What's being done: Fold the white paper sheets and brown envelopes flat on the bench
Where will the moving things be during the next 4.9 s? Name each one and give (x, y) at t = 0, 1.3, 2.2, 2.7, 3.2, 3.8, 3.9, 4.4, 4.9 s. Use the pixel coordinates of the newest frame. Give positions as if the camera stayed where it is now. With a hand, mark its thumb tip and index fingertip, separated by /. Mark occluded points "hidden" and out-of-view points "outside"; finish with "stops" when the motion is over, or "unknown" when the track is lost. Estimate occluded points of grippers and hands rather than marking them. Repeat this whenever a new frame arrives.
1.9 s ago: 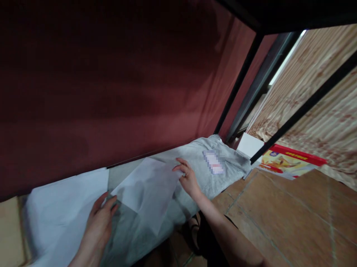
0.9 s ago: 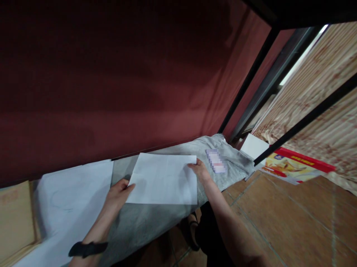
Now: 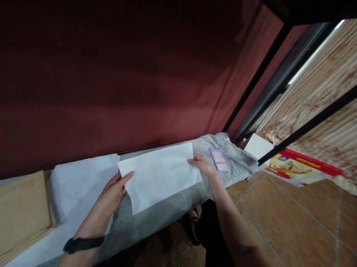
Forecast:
white paper sheet: (160, 177) (150, 178) (153, 183) (156, 182) (157, 172) (158, 172) (160, 173) (162, 178) (162, 176)
left hand: (136, 175)/(135, 171) (130, 195)/(124, 183) (129, 203)/(130, 184) (139, 201)/(143, 193) (142, 187)/(142, 188) (143, 182)/(142, 181) (143, 181)/(141, 180) (142, 184)/(140, 177) (160, 185)/(161, 171)
right hand: (188, 162)/(186, 161) (161, 202)/(156, 189) (177, 191)/(167, 187) (178, 188)/(177, 189) unknown

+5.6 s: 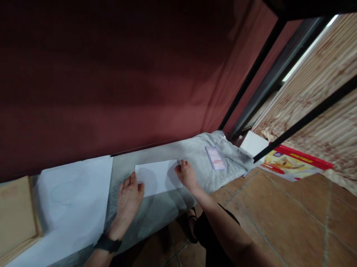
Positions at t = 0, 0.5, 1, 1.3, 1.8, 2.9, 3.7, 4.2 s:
left hand: (140, 183)/(134, 174) (137, 185)/(135, 174) (156, 188)/(156, 175) (153, 188)/(147, 176) (152, 188)/(142, 176) (145, 189)/(137, 178) (148, 192)/(142, 180) (146, 192)/(141, 181)
right hand: (177, 169)/(180, 163) (177, 169)/(176, 163) (157, 180)/(158, 169) (164, 178)/(167, 166) (170, 172)/(176, 162) (173, 173)/(176, 163) (167, 180)/(168, 168) (178, 170)/(178, 168)

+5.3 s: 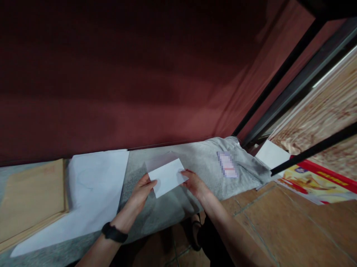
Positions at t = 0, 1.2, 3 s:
white paper sheet: (168, 177) (158, 186) (160, 177)
left hand: (160, 181)/(159, 174) (148, 202)/(157, 190) (147, 184)/(144, 190)
right hand: (180, 173)/(180, 172) (177, 196)/(173, 194) (173, 180)/(173, 180)

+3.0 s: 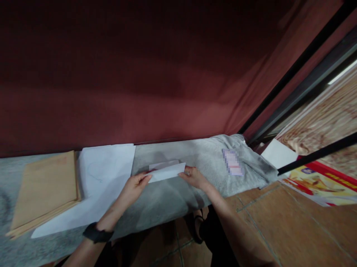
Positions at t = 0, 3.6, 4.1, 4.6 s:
white paper sheet: (166, 171) (172, 176) (173, 176) (171, 173)
right hand: (179, 175)/(179, 175) (184, 173)/(186, 163) (183, 171)/(186, 160) (178, 177)/(180, 165)

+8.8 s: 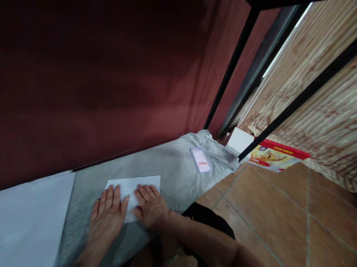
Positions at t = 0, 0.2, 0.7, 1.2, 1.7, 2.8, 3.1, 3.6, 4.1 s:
white paper sheet: (131, 199) (133, 201) (134, 200) (130, 203) (126, 203) (134, 207) (124, 184) (134, 203) (136, 201)
right hand: (132, 213)/(135, 192) (142, 201)/(145, 184) (157, 180)/(157, 178) (148, 179)/(147, 179) (132, 199)/(131, 187) unknown

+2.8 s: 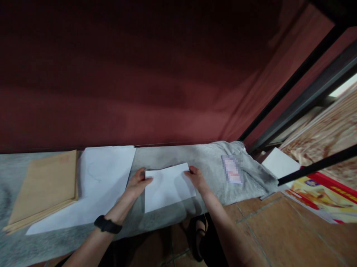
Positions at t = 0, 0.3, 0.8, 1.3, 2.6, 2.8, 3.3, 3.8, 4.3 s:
white paper sheet: (169, 187) (170, 166) (173, 184) (173, 182) (172, 180) (172, 177) stops
left hand: (152, 177)/(147, 169) (151, 171)/(153, 170) (162, 199)/(168, 199) (157, 195)/(163, 195) unknown

